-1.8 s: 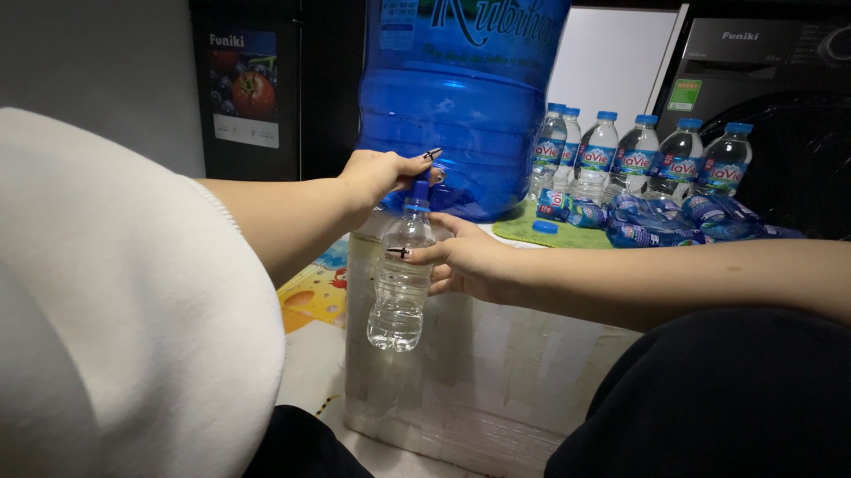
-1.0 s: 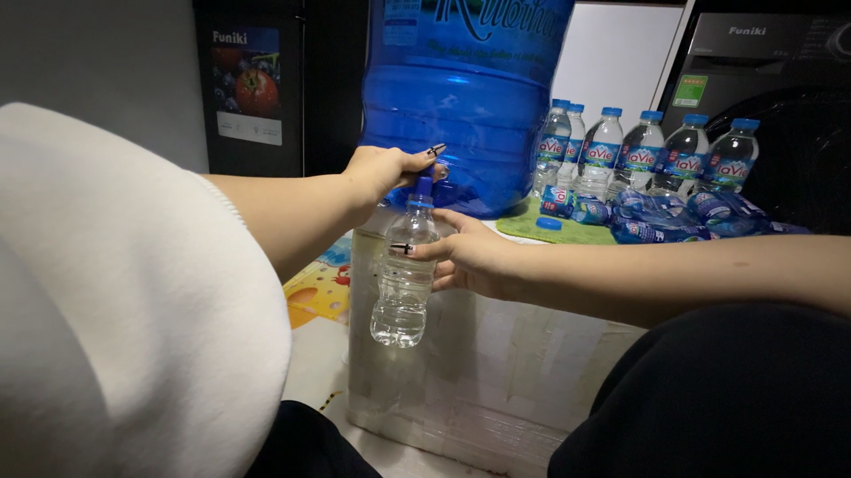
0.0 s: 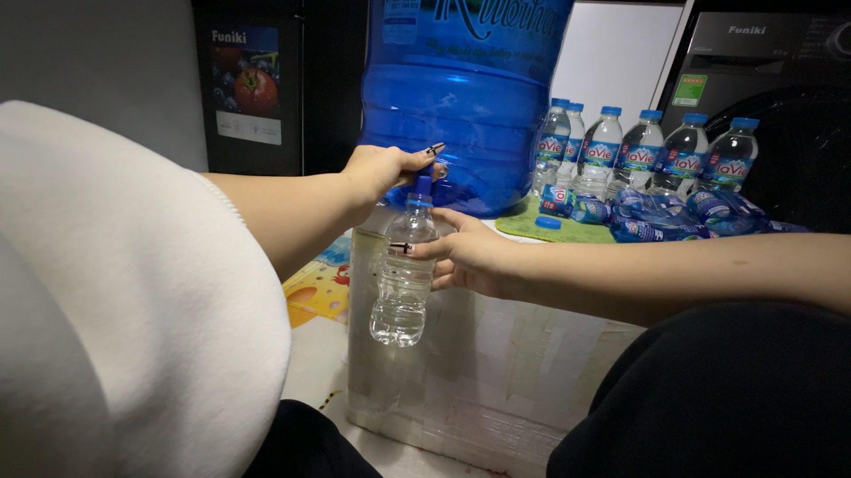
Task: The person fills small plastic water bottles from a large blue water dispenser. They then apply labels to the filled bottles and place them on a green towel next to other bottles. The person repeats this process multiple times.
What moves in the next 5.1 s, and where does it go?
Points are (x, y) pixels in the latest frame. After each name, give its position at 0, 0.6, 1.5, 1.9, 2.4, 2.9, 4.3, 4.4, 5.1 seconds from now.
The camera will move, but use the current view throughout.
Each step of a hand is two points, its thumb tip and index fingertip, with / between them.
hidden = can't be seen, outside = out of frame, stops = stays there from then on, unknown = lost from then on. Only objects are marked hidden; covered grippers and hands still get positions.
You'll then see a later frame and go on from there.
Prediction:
small clear plastic water bottle: (406, 274) (405, 275) (405, 275) (405, 275) (406, 275) (402, 277) (456, 269) (475, 265) (506, 257)
blue bottle cap: (548, 222) (548, 222) (548, 222) (548, 222) (548, 222) (548, 222) (480, 135) (494, 173) (519, 161)
left hand: (447, 157)/(423, 162) (445, 155)/(423, 158) (443, 153)/(421, 158) (446, 155)/(422, 158) (448, 155)/(423, 158) (439, 156)/(413, 157) (479, 133)/(485, 136) (493, 176)/(503, 168) (513, 159)/(512, 155)
right hand: (407, 252)/(434, 211) (406, 253)/(433, 210) (406, 253)/(429, 212) (407, 252)/(432, 211) (407, 253)/(431, 211) (403, 252)/(429, 211) (458, 248)/(479, 208) (478, 245)/(496, 206) (507, 233)/(525, 202)

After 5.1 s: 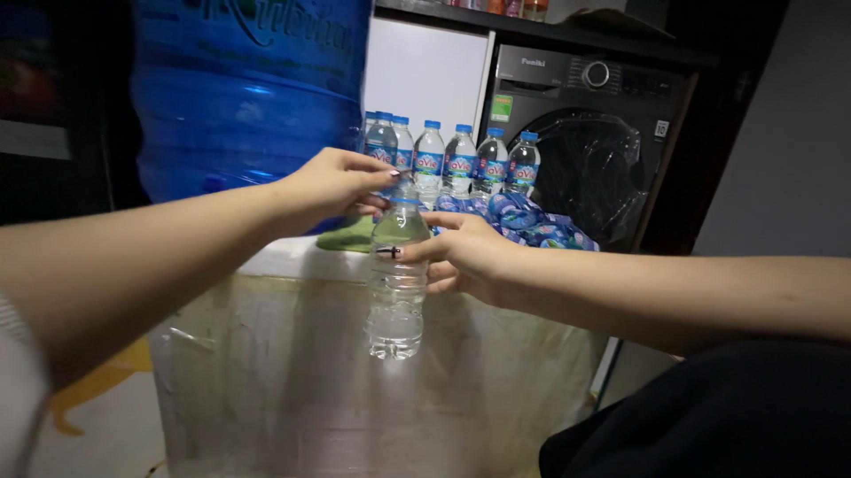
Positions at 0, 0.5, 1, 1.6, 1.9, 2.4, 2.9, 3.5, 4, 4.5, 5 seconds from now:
small clear plastic water bottle: (399, 279) (382, 275) (373, 264) (391, 223) (409, 187) (415, 186) (415, 197) (416, 203) (408, 182) stops
blue bottle cap: (403, 181) (399, 180) (395, 179) (419, 127) (431, 103) (419, 112) (432, 126) (426, 134) (422, 128) stops
blue LaVie bottle label: hidden hidden hidden hidden hidden hidden hidden hidden (511, 212) (531, 185) (527, 190)
left hand: (396, 178)/(394, 173) (408, 180)/(398, 178) (390, 169)/(415, 165) (430, 132)/(402, 139) (426, 95)/(432, 93) (441, 118)/(421, 111) (433, 119)/(425, 121) (424, 141)/(413, 139) (422, 160)/(431, 119) (478, 230)/(485, 211) (522, 247)/(518, 222)
right hand: (399, 255)/(412, 221) (386, 248)/(404, 219) (377, 247)/(386, 211) (382, 199)/(415, 172) (402, 173)/(427, 140) (406, 175)/(433, 139) (410, 179)/(438, 151) (422, 188)/(445, 167) (531, 229)/(515, 186) (554, 174)/(544, 149) (551, 172)/(538, 157)

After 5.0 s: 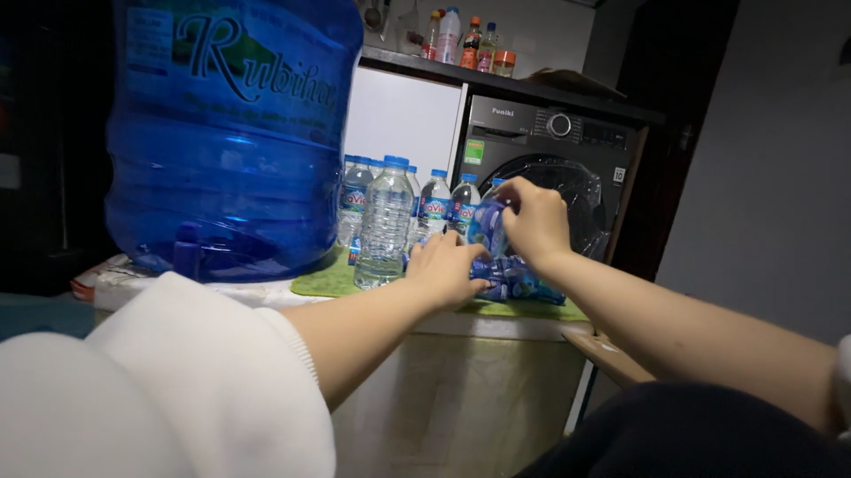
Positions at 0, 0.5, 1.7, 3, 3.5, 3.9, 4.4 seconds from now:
blue LaVie bottle label: (489, 228) (428, 239) (357, 299) (365, 273) (361, 275) (357, 275) (354, 268)
left hand: (485, 283)/(482, 259) (414, 222)/(405, 217) (340, 279)/(348, 271) (351, 244)/(342, 250) (353, 239)/(341, 246) (352, 239)/(348, 244) (340, 229)/(339, 238)
right hand: (511, 212)/(499, 198) (444, 218)/(426, 197) (372, 265)/(367, 272) (391, 247)/(380, 249) stops

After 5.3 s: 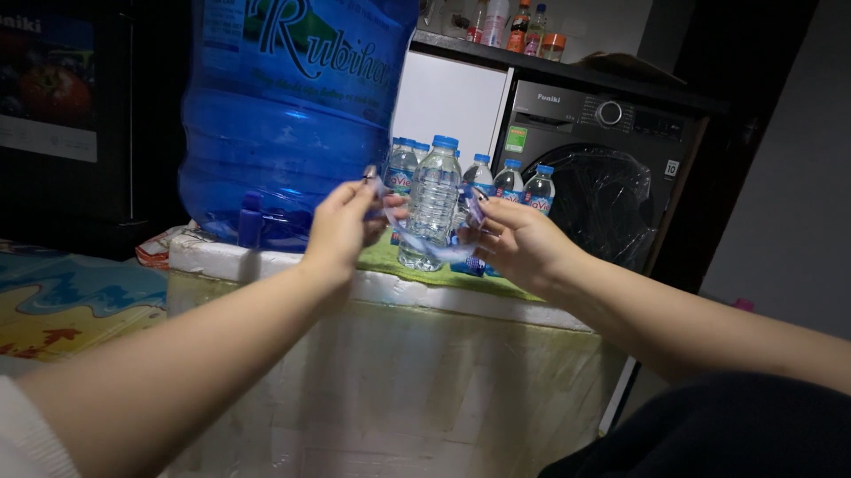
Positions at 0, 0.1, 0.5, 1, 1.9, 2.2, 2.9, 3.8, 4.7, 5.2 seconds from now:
small clear plastic water bottle: (432, 206) (432, 206) (441, 205) (419, 232) (415, 267) (416, 266) (393, 248) (398, 259) (401, 244) (403, 246)
blue bottle cap: (445, 142) (445, 142) (452, 142) (421, 154) (432, 184) (436, 184) (430, 157) (476, 160) (478, 173) (474, 179)
blue LaVie bottle label: (433, 248) (452, 285) (518, 276) (521, 266) (474, 263) (478, 261) (432, 213) (444, 220) (443, 224) (440, 234)
left hand: (369, 182)/(383, 188) (356, 188)/(388, 199) (462, 215)/(430, 192) (406, 182)/(423, 217) (405, 212)/(437, 243) (429, 200)/(422, 230) (373, 191)/(406, 232) (400, 231)/(422, 264) (350, 174)/(391, 212) (408, 265)/(407, 237)
right hand: (477, 202)/(470, 207) (487, 195)/(480, 200) (490, 196)/(487, 197) (481, 186)/(481, 186) (450, 207)/(448, 208) (450, 208)/(450, 208) (443, 210)/(448, 204) (453, 226)/(432, 196) (450, 204)/(438, 198) (443, 212)/(444, 213)

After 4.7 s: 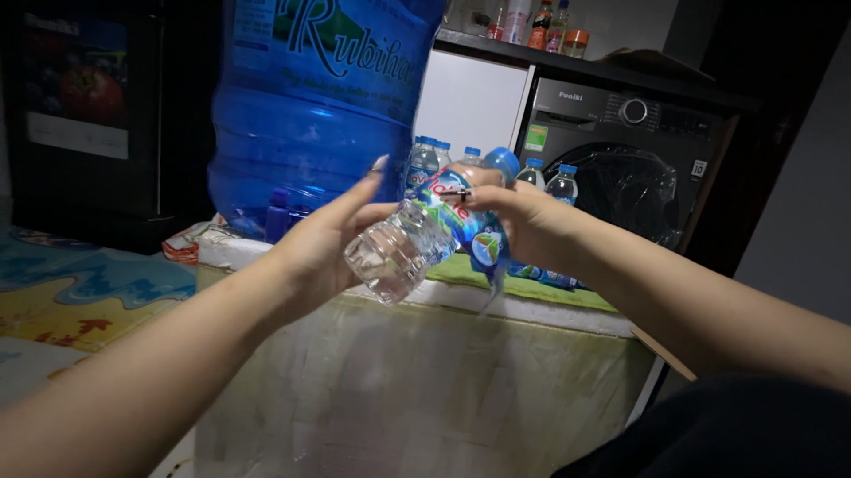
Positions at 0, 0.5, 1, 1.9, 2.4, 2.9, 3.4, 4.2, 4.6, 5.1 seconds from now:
small clear plastic water bottle: (428, 228) (429, 232) (428, 235) (423, 234) (392, 216) (372, 206) (376, 205) (374, 203) (374, 200) (381, 204)
blue bottle cap: (501, 163) (496, 170) (495, 175) (479, 169) (434, 140) (413, 118) (416, 116) (411, 111) (412, 108) (432, 120)
blue LaVie bottle label: (461, 218) (458, 228) (451, 231) (439, 221) (406, 195) (387, 180) (389, 176) (384, 166) (385, 162) (400, 169)
left hand: (371, 166)/(410, 206) (427, 257)/(425, 230) (424, 254)/(420, 237) (411, 243)/(401, 244) (364, 218)/(373, 221) (335, 202)/(373, 216) (329, 203)/(392, 211) (341, 223)/(379, 204) (333, 223)/(402, 186) (331, 224)/(433, 199)
right hand: (469, 198)/(456, 192) (462, 206)/(462, 208) (458, 206)/(461, 209) (453, 196)/(462, 213) (451, 228)/(441, 214) (441, 196)/(438, 188) (432, 179)/(433, 174) (420, 158)/(430, 160) (426, 158)/(423, 148) (426, 160)/(404, 177)

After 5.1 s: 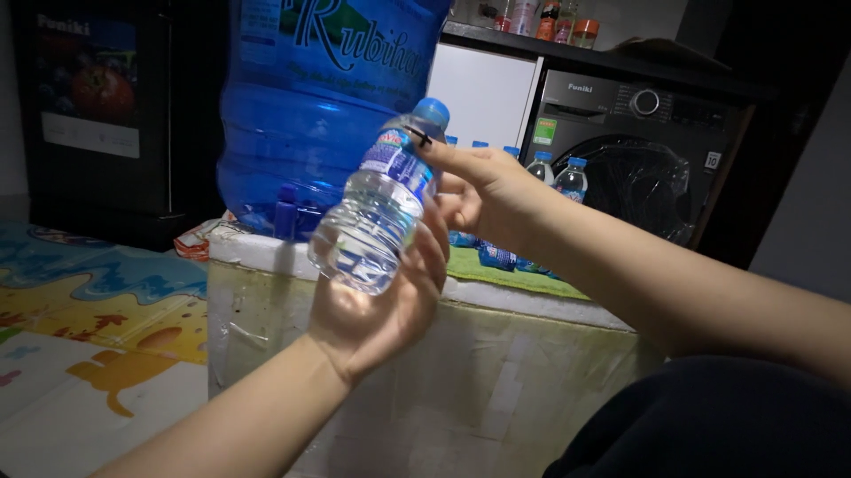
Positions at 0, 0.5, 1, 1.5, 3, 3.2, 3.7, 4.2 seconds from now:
small clear plastic water bottle: (380, 199) (395, 236) (398, 244) (399, 248) (406, 246) (415, 235) (458, 191) (453, 125)
blue bottle cap: (431, 113) (425, 153) (427, 160) (425, 165) (429, 162) (437, 159) (469, 104) (470, 63)
blue LaVie bottle label: (399, 163) (405, 211) (407, 219) (409, 218) (412, 221) (423, 212) (461, 163) (456, 112)
left hand: (329, 220)/(433, 194) (428, 194)/(412, 205) (427, 226)/(421, 230) (424, 231)/(419, 218) (433, 225)/(424, 206) (430, 226)/(427, 202) (438, 214)/(457, 221) (457, 149)/(437, 139)
right hand: (426, 154)/(405, 173) (412, 181)/(422, 196) (411, 194)/(417, 198) (429, 147)/(422, 197) (419, 194)/(422, 195) (432, 183)/(432, 189) (494, 146)/(470, 144) (441, 138)/(472, 145)

